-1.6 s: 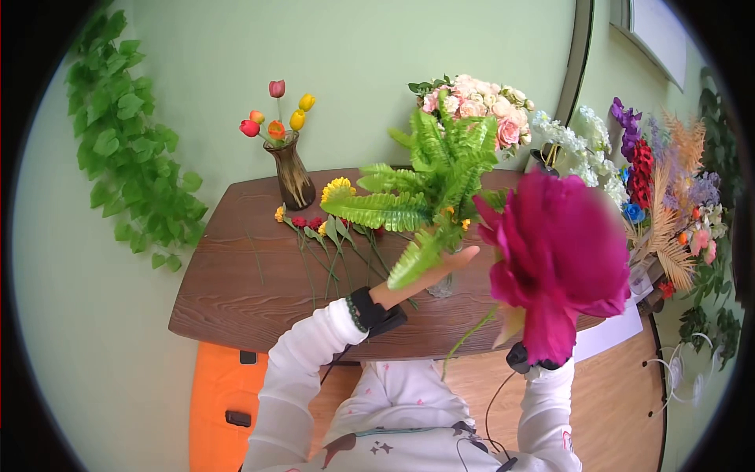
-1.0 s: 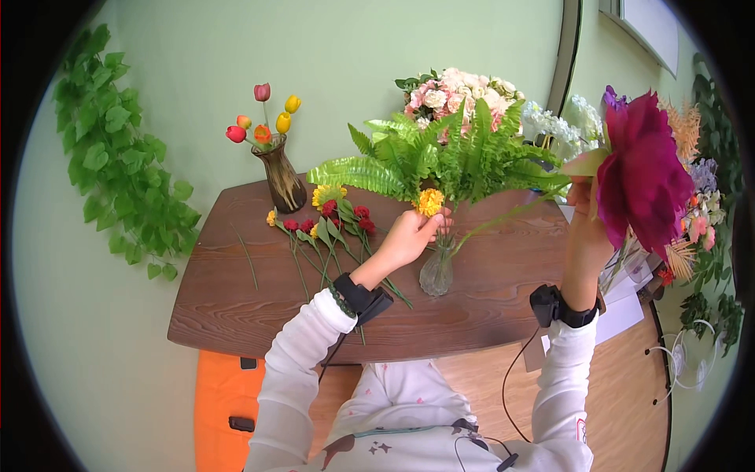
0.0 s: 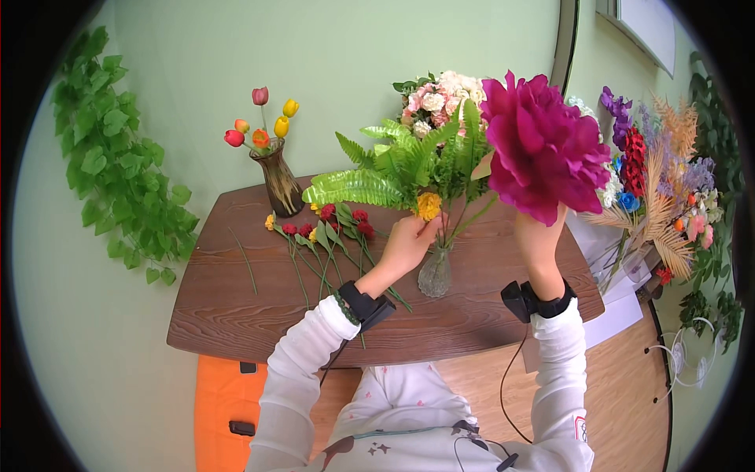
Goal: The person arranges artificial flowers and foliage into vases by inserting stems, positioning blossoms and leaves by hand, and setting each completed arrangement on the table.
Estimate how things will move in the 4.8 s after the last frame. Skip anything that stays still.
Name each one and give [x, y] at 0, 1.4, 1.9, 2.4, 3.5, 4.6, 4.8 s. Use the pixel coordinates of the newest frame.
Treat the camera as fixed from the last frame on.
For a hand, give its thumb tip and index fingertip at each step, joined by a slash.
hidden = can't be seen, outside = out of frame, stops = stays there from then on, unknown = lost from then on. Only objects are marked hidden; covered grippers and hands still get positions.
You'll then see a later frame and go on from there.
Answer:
large magenta peony: [543, 147] [520, 151] [506, 157] [509, 166] [514, 167] [500, 177] [504, 166]
green fern bunch: [407, 165] [409, 171] [413, 172] [409, 175] [400, 188] [397, 186] [402, 201]
small yellow flower: [428, 205] [435, 209] [439, 211] [438, 211] [436, 221] [438, 225] [437, 227]
left hand: [436, 219]/[441, 220] [440, 226]/[441, 225] [442, 226]/[437, 235] [442, 228]/[439, 235] [444, 237]/[446, 235] [445, 239]/[446, 234] [442, 243]/[445, 238]
right hand: [519, 186]/[527, 174] [485, 190]/[484, 180] [478, 186]/[467, 184] [479, 201]/[475, 197] [481, 199]/[488, 189] [475, 212]/[478, 201] [473, 208]/[477, 198]

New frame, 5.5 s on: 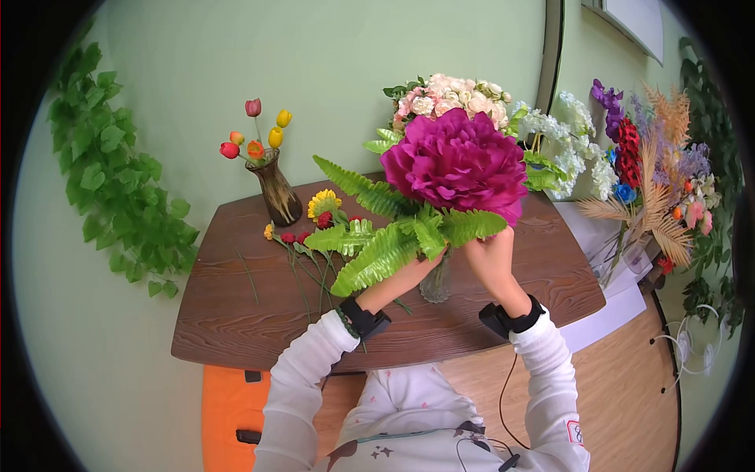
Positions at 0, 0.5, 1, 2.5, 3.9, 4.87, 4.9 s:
large magenta peony: [455, 165] [436, 170] stops
green fern bunch: [407, 224] [407, 237] [407, 237] [407, 237] [406, 241] [394, 230] [394, 230]
yellow sunflower: [324, 205] [324, 205] [324, 205] [291, 219] [277, 237] stops
small red flower: [324, 219] [324, 219] [324, 220] [283, 222] [664, 253] [599, 171] [593, 170]
left hand: [444, 250]/[436, 240] [363, 257]/[361, 237] [332, 265]/[324, 261] [304, 288]/[303, 286] [457, 249]/[449, 229] [451, 238]/[453, 240] [450, 238]/[453, 239]
right hand: [460, 228]/[465, 218] [480, 246]/[483, 251] [468, 272]/[471, 282] [318, 246]/[319, 244] [584, 250]/[576, 233] [526, 199]/[523, 193] [521, 201]/[518, 195]

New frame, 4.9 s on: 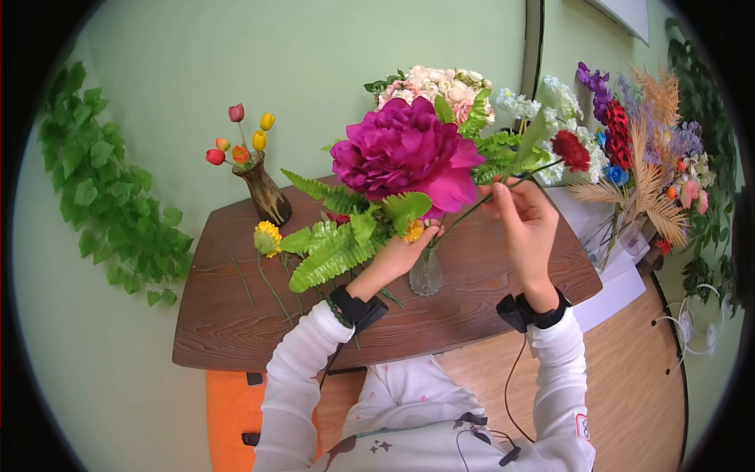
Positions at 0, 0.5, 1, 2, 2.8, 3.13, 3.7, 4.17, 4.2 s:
green fern bunch: [372, 224] [370, 226] [365, 230] [358, 227] [358, 227] [358, 227] [358, 227] [348, 216] [347, 217]
small red flower: [571, 150] [498, 211] [494, 196] [486, 200] stops
small red flower: hidden hidden hidden [291, 241] [290, 306] [379, 360] [611, 240] [585, 220] [583, 220]
left hand: [434, 229]/[438, 230] [431, 232]/[429, 232] [428, 235]/[427, 232] [355, 262]/[354, 243] [337, 307]/[335, 302] [389, 338]/[383, 327] [425, 242]/[412, 241] [424, 237]/[419, 235] [424, 237]/[418, 235]
right hand: [499, 187]/[497, 182] [448, 234]/[453, 233] [444, 231]/[446, 232] [435, 273]/[440, 281] [369, 328]/[357, 311] [389, 347]/[378, 332] [553, 237]/[548, 230] [528, 216]/[528, 208] [528, 216]/[526, 208]

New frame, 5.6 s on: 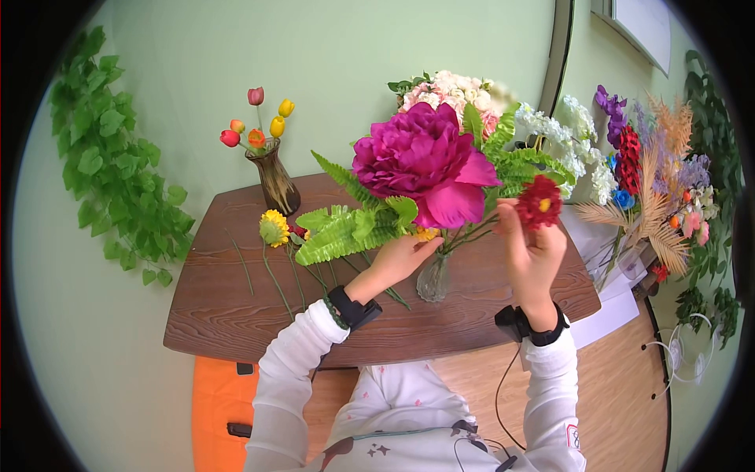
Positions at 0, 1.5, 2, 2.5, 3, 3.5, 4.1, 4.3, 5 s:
green fern bunch: [372, 218] [372, 222] [372, 222] [372, 222] [372, 222] [372, 222] [368, 224] [366, 224] [377, 239]
small red flower: [539, 203] [490, 228] stops
small red flower: hidden hidden [330, 213] [333, 213] [359, 233] [399, 264] [629, 226] [645, 237] [629, 231]
left hand: [439, 241]/[429, 249] [375, 260]/[368, 254] [363, 255]/[359, 235] [366, 236]/[360, 224] [370, 260]/[375, 265] [427, 322]/[427, 326] [453, 255]/[442, 239] [456, 250]/[455, 235] [450, 246]/[451, 240]
right hand: [504, 212]/[504, 208] [474, 269]/[484, 269] [464, 274]/[468, 276] [461, 281]/[464, 282] [431, 289]/[431, 285] [422, 305]/[422, 299] [590, 257]/[580, 258] [606, 248]/[594, 248] [576, 231]/[571, 227]

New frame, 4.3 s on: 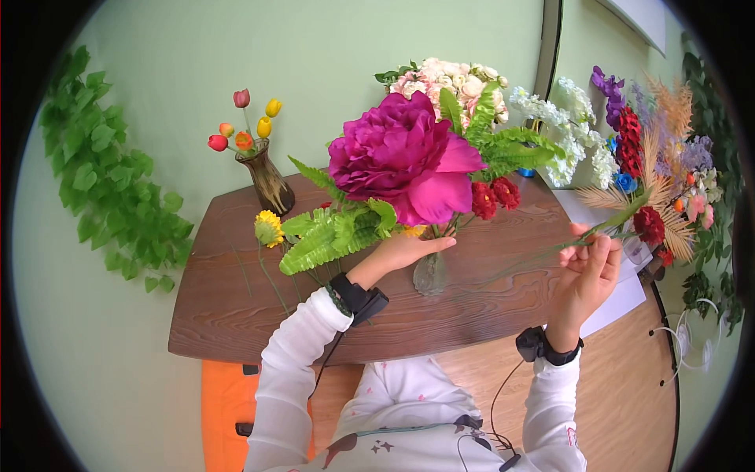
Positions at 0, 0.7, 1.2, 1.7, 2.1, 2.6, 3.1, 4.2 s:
green fern bunch: [354, 221] [367, 235] [365, 231] [361, 225] [358, 228] [365, 235] [375, 230] [375, 230]
small red flower: [649, 225] [629, 217] [581, 176] [544, 172] [509, 188] [502, 193] [492, 186] [492, 186]
left hand: [449, 243]/[448, 226] [443, 238]/[445, 232] [444, 233]/[448, 229] [444, 232]/[448, 231] [443, 234]/[442, 230] [445, 240]/[442, 232] [385, 266]/[382, 240] [380, 320]/[378, 328]
right hand: [606, 238]/[593, 238] [572, 220]/[566, 216] [523, 200]/[526, 204] [496, 205]/[502, 212] [473, 222]/[478, 227] [464, 226]/[466, 230] [472, 245]/[477, 243] [389, 282]/[384, 280]

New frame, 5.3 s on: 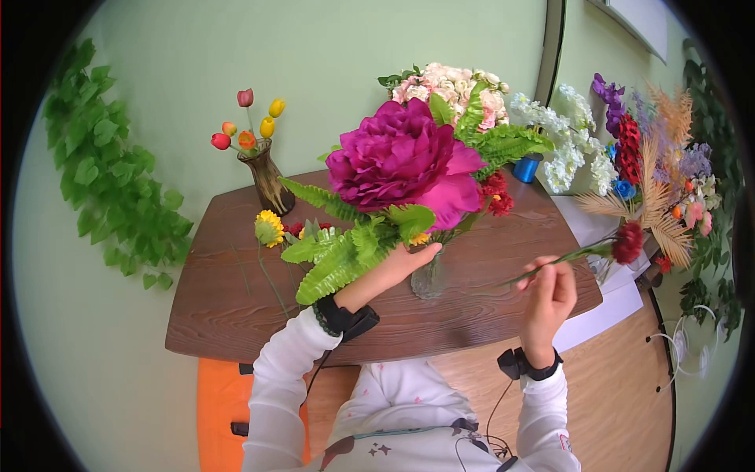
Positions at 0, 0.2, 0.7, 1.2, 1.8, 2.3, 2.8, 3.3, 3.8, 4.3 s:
green fern bunch: [366, 234] [364, 233] [357, 231] [354, 228] [361, 235] [370, 239] [382, 244] [392, 240] stops
small red flower: [626, 242] [658, 243] [601, 153] [577, 134] [561, 140] [503, 201] [495, 203] [501, 200] stops
small red flower: hidden hidden hidden hidden hidden hidden [322, 229] [322, 229] [322, 229] [353, 237]
left hand: [447, 246]/[430, 240] [452, 247]/[432, 239] [441, 246]/[436, 243] [441, 246]/[435, 242] [440, 244]/[439, 240] [436, 247]/[434, 237] [435, 240]/[433, 233] [359, 258]/[361, 242] [332, 265]/[323, 262] [370, 292]/[371, 297]
right hand: [538, 268]/[532, 264] [573, 242]/[565, 239] [531, 203]/[526, 200] [514, 198]/[514, 199] [493, 196]/[497, 206] [453, 238]/[458, 242] [448, 241]/[452, 240] [466, 254]/[466, 254] [417, 280]/[418, 282] [388, 293]/[387, 292]

